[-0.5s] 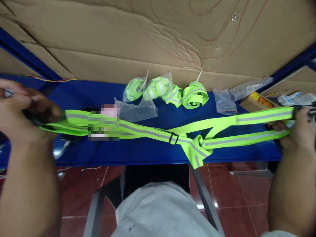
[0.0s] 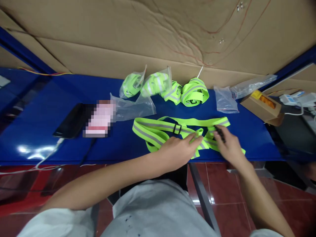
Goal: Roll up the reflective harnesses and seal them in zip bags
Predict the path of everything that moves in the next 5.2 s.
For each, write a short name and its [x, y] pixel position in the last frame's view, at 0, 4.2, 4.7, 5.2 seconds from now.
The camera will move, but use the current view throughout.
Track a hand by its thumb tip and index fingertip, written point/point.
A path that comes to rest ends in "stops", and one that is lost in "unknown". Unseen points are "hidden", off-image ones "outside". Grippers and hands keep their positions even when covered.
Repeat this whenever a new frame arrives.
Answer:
neon green reflective harness: [185, 134] [186, 128] [187, 127] [185, 120]
left hand: [193, 148]/[201, 137] [134, 118]/[113, 93] [106, 119]/[89, 118] [138, 95]/[148, 63]

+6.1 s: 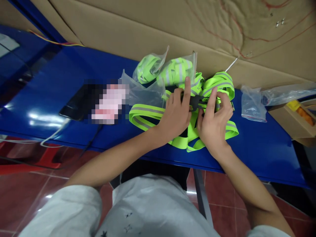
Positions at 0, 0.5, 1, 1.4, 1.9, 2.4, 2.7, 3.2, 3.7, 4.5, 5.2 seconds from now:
neon green reflective harness: [190, 125] [189, 122] [204, 109] [203, 114] [215, 99] [232, 94] [232, 90] [228, 93] [215, 88] [204, 90] [203, 97]
left hand: [187, 109]/[192, 78] [193, 108]/[200, 78] [227, 95]/outside [198, 47]/[213, 70] [201, 81]/[192, 69] [189, 75]/[189, 71] [190, 54]/[204, 10] [286, 65]/[293, 29] outside/[271, 10] [232, 62]/[238, 52] [221, 94]/[229, 83]
right hand: [204, 111]/[215, 86] [192, 123]/[205, 89] [238, 85]/[226, 84] [254, 70]/[238, 77] outside/[314, 44] outside outside unknown

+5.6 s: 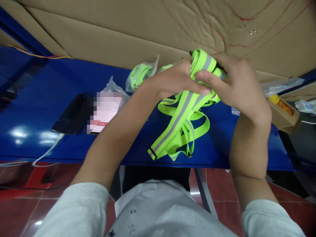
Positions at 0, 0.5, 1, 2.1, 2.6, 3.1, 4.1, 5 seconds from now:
neon green reflective harness: [190, 104] [206, 81] [203, 94] [210, 89] [202, 91] [205, 87] [206, 81] [209, 83]
left hand: [211, 94]/[212, 84] [208, 100]/[217, 100] [211, 102]/[216, 104] [210, 108]/[213, 107] unknown
right hand: [195, 74]/[198, 72] [249, 25]/[236, 56] [219, 54]/[211, 61] [223, 50]/[215, 60] [194, 91]/[193, 76] [197, 83]/[203, 69] [203, 82]/[202, 66] [226, 49]/[216, 72]

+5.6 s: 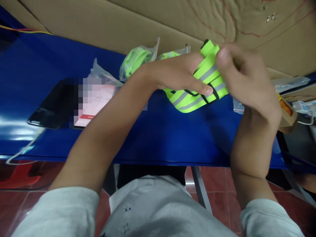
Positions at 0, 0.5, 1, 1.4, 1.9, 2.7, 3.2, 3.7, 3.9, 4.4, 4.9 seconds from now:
neon green reflective harness: [207, 80] [227, 63] [242, 53] [237, 62] [231, 64] [226, 59] [242, 50] [228, 48] [229, 42] [194, 107] [188, 110]
clear plastic zip bag: [107, 78] [107, 78] [107, 78] [107, 78] [107, 78] [107, 78] [107, 78] [107, 78] [107, 78] [107, 78] [139, 97]
left hand: [217, 97]/[214, 88] [223, 102]/[228, 98] [220, 98]/[218, 97] [219, 103]/[219, 98] [219, 95]/[207, 93] [222, 56]/[213, 57] [242, 76]/[246, 46] [246, 56]/[229, 49] [249, 39]/[233, 36] [202, 96]/[196, 98] [152, 110]/[154, 77]
right hand: [214, 52]/[203, 62] [224, 49]/[229, 21] [243, 37]/[244, 17] [264, 24]/[238, 43] [258, 13]/[220, 48] [213, 78]/[214, 50] [264, 26]/outside [263, 13]/[257, 8] [271, 12]/outside [193, 104]/[197, 89] [189, 106]/[190, 96]

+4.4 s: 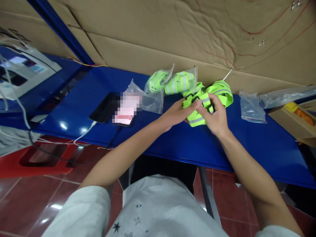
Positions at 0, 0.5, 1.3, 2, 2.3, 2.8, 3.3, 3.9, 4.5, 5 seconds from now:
neon green reflective harness: [198, 110] [194, 114] [199, 119] [195, 115] [190, 117] [188, 117] [185, 115] [179, 123] [187, 119] [187, 123]
clear plastic zip bag: [146, 101] [158, 101] [173, 111] [171, 111] [169, 115] [170, 114] [171, 114] [180, 118] [186, 110] [186, 114]
left hand: [202, 100]/[201, 104] [166, 113]/[169, 89] [186, 128]/[192, 107] [191, 128]/[193, 103] [189, 129]/[192, 105] [190, 127]/[191, 104] [190, 122]/[189, 100] [193, 120]/[187, 118] [195, 107]/[194, 99] [197, 107]/[194, 104]
right hand: [197, 107]/[201, 97] [195, 110]/[196, 103] [194, 117]/[195, 109] [197, 113]/[202, 107] [193, 113]/[199, 110] [193, 116]/[190, 108] [201, 109]/[185, 112] [201, 115]/[192, 115] [199, 111]/[197, 106] [197, 113]/[196, 107]

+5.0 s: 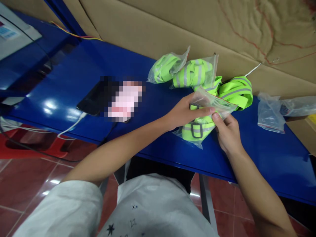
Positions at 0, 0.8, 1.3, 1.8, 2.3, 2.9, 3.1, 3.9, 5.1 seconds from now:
neon green reflective harness: [197, 126] [196, 127] [202, 119] [197, 122] [196, 126] [199, 131] [199, 132] [199, 138] [197, 140]
clear plastic zip bag: [202, 118] [200, 120] [205, 112] [201, 116] [199, 119] [202, 125] [201, 126] [200, 133] [198, 136]
left hand: [219, 111]/[211, 104] [213, 109]/[210, 107] [215, 91]/[214, 97] [205, 80]/[211, 91] [211, 85]/[214, 95] [217, 93]/[220, 103] [217, 96]/[222, 104] [224, 105]/[223, 117] [218, 108]/[213, 119]
right hand: [212, 115]/[210, 107] [210, 114]/[206, 107] [212, 119]/[210, 106] [230, 110]/[231, 115] [224, 113]/[224, 114] [221, 114]/[222, 117] [220, 116]/[221, 116] [217, 119]/[219, 118] [213, 118]/[216, 123]

